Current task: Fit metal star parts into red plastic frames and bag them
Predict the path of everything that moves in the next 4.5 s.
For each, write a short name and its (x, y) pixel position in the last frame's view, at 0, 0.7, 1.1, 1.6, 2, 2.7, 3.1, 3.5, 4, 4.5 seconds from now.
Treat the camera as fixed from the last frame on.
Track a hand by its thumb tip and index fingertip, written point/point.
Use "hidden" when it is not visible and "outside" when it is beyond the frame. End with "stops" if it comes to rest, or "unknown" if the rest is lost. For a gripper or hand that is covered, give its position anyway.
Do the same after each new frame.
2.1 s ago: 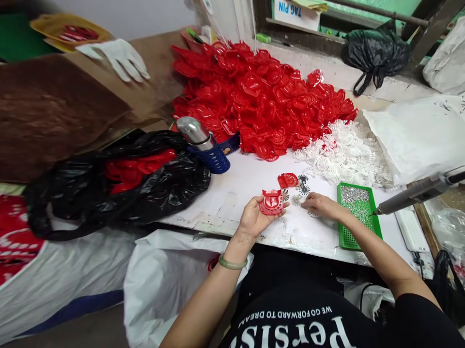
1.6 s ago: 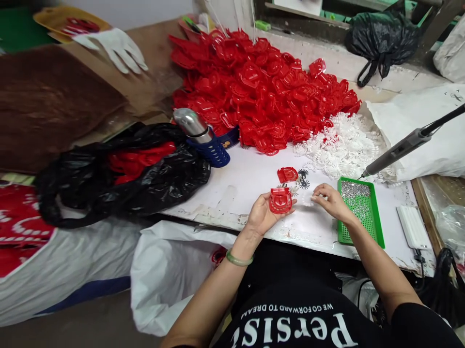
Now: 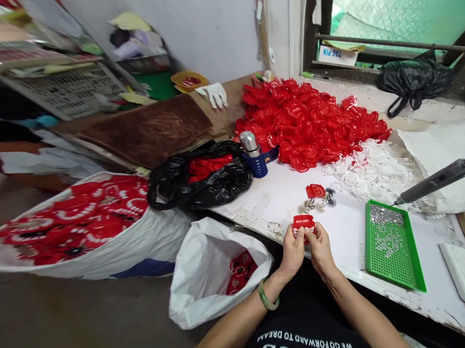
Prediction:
red plastic frame: (303, 224) (272, 196) (253, 174) (210, 164) (256, 185) (281, 190) (266, 195) (260, 212) (264, 212) (266, 212)
white plastic fan insert: hidden (276, 203) (258, 185) (224, 175) (259, 189) (266, 196) (269, 199) (262, 217) (266, 217) (267, 218)
left hand: (304, 226)/(303, 226) (274, 200)/(274, 196) (253, 184)/(255, 176) (222, 173)/(212, 163) (256, 186)/(258, 178) (279, 196)/(277, 197) (270, 195)/(268, 192) (262, 212)/(261, 211) (265, 214)/(265, 214) (267, 215)/(266, 216)
right hand: (304, 227)/(305, 228) (294, 208)/(303, 188) (285, 198)/(293, 172) (324, 182)/(339, 157) (322, 186)/(329, 170) (332, 194)/(338, 184) (318, 207)/(321, 199) (301, 224)/(298, 223) (291, 222)/(290, 223) (292, 215)/(293, 218)

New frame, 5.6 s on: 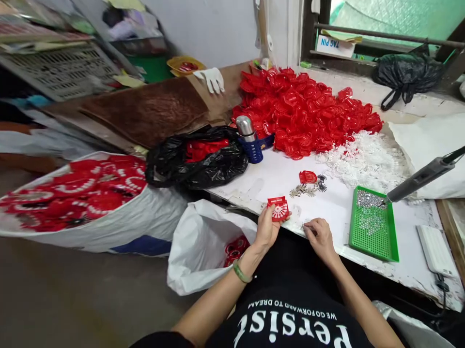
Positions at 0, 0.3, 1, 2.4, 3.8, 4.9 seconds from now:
red plastic frame: (278, 209) (277, 206) (279, 204) (297, 213) (316, 223) (321, 227)
white plastic fan insert: (279, 212) (277, 209) (279, 207) (297, 215) (315, 225) (321, 229)
metal star part: hidden (300, 191) (305, 207) (297, 213) (316, 222) (323, 226)
grey electric screwdriver: (419, 179) (419, 179) (419, 179) (419, 179) (417, 194) (397, 216)
left hand: (277, 204)/(279, 204) (269, 199)/(279, 199) (268, 196)/(283, 198) (303, 212)/(301, 207) (320, 224)/(317, 221) (327, 229)/(320, 226)
right hand: (307, 228)/(306, 228) (309, 196)/(306, 195) (310, 208)/(305, 209) (297, 205)/(293, 206) (392, 198)/(406, 184) (378, 212)/(377, 210)

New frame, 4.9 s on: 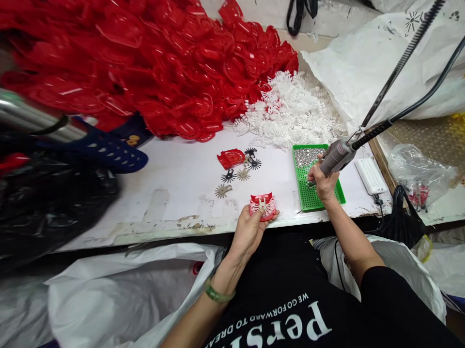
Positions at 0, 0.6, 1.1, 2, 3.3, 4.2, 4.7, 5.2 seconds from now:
red plastic frame: (262, 207) (267, 205) (275, 192) (277, 189) (269, 202) (281, 204) (279, 207) (279, 207)
white plastic fan insert: (263, 209) (267, 208) (276, 195) (278, 192) (269, 204) (282, 206) (280, 210) (279, 210)
metal star part: (262, 206) (267, 205) (275, 193) (277, 190) (269, 202) (281, 204) (279, 207) (279, 207)
grey electric screwdriver: (334, 159) (338, 161) (355, 151) (359, 156) (339, 162) (374, 160) (340, 173) (337, 176)
left hand: (268, 206)/(262, 206) (272, 203)/(265, 202) (281, 191)/(273, 189) (281, 188)/(274, 186) (273, 203)/(267, 200) (285, 201)/(277, 201) stops
right hand: (313, 165)/(314, 161) (317, 166)/(319, 155) (328, 159)/(333, 141) (332, 162)/(337, 146) (319, 167)/(324, 151) (343, 164)/(344, 148) (304, 183)/(306, 158) (301, 186)/(301, 165)

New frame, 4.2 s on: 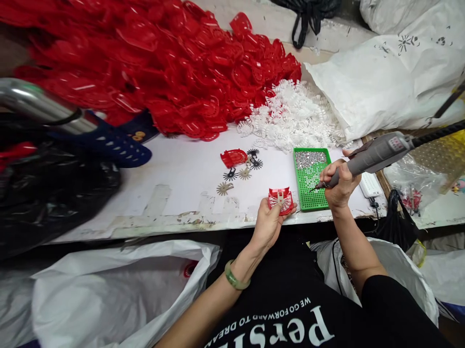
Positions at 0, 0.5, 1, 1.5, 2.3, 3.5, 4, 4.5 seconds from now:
red plastic frame: (281, 201) (280, 203) (279, 203) (279, 203) (279, 210) (220, 204) (194, 210) (184, 221)
white plastic fan insert: (282, 203) (280, 206) (279, 206) (279, 206) hidden (217, 209) (197, 215) (188, 224)
metal star part: (281, 201) (280, 203) (279, 203) (279, 203) (280, 208) (223, 204) (196, 212) (185, 222)
grey electric screwdriver: (369, 159) (338, 169) (335, 171) (333, 173) hidden (323, 89) stops
left hand: (285, 198)/(278, 198) (286, 200)/(277, 198) (286, 201)/(280, 197) (286, 200)/(278, 197) (289, 205)/(291, 205) (183, 199)/(222, 192) (180, 204)/(197, 198) (189, 217)/(188, 210)
right hand: (341, 163)/(342, 149) (306, 177)/(308, 156) (303, 180)/(303, 162) (302, 182)/(303, 163) unknown

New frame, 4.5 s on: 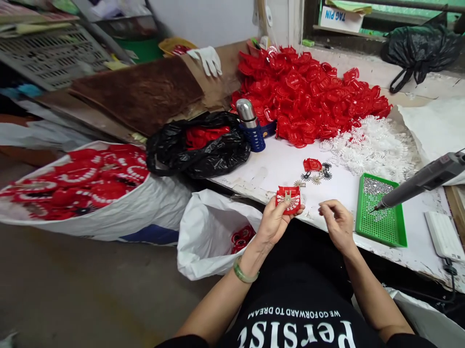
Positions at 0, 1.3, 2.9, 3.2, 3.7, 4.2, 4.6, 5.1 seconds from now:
red plastic frame: (288, 200) (331, 209) hidden hidden hidden hidden hidden hidden
white plastic fan insert: (289, 203) (330, 212) hidden hidden hidden hidden hidden hidden
metal star part: (288, 201) (331, 210) hidden hidden hidden hidden hidden hidden
grey electric screwdriver: (423, 181) (402, 190) (429, 129) stops
left hand: (294, 199)/(290, 195) (338, 210)/(330, 205) (268, 233)/(267, 202) (272, 237)/(274, 209) (278, 223)/(279, 204) (289, 209)/(284, 207) (295, 198)/(289, 198) (317, 189)/(319, 179)
right hand: (325, 209)/(323, 210) (360, 192)/(370, 173) (427, 229)/outside (398, 228)/(425, 223) (320, 220)/(320, 211) (325, 223)/(320, 220) (326, 220)/(322, 219) (319, 169)/(314, 159)

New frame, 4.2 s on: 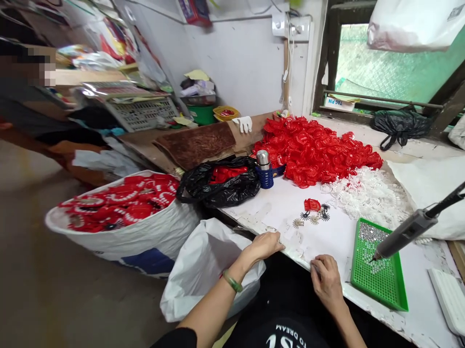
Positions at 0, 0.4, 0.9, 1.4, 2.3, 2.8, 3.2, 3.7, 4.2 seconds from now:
red plastic frame: (312, 205) (312, 205) (308, 201) (291, 198) (283, 214) (288, 215) (305, 218) (310, 221) (311, 220)
white plastic fan insert: hidden hidden hidden hidden hidden (334, 216) (313, 220) (308, 226) (309, 229)
left hand: (283, 246)/(279, 244) (290, 236)/(285, 235) (312, 228)/(314, 218) (291, 200)/(297, 200) (280, 210)/(286, 215) (289, 213)/(293, 212) (299, 210)/(311, 213) (304, 210)/(317, 214) (312, 221)/(313, 221)
right hand: (316, 265)/(312, 262) (318, 262)/(314, 260) (315, 209)/(311, 199) (290, 207)/(296, 195) (332, 204)/(330, 203) (336, 213)/(337, 217) (316, 219)/(318, 224) (310, 223)/(313, 227) (311, 222)/(315, 227)

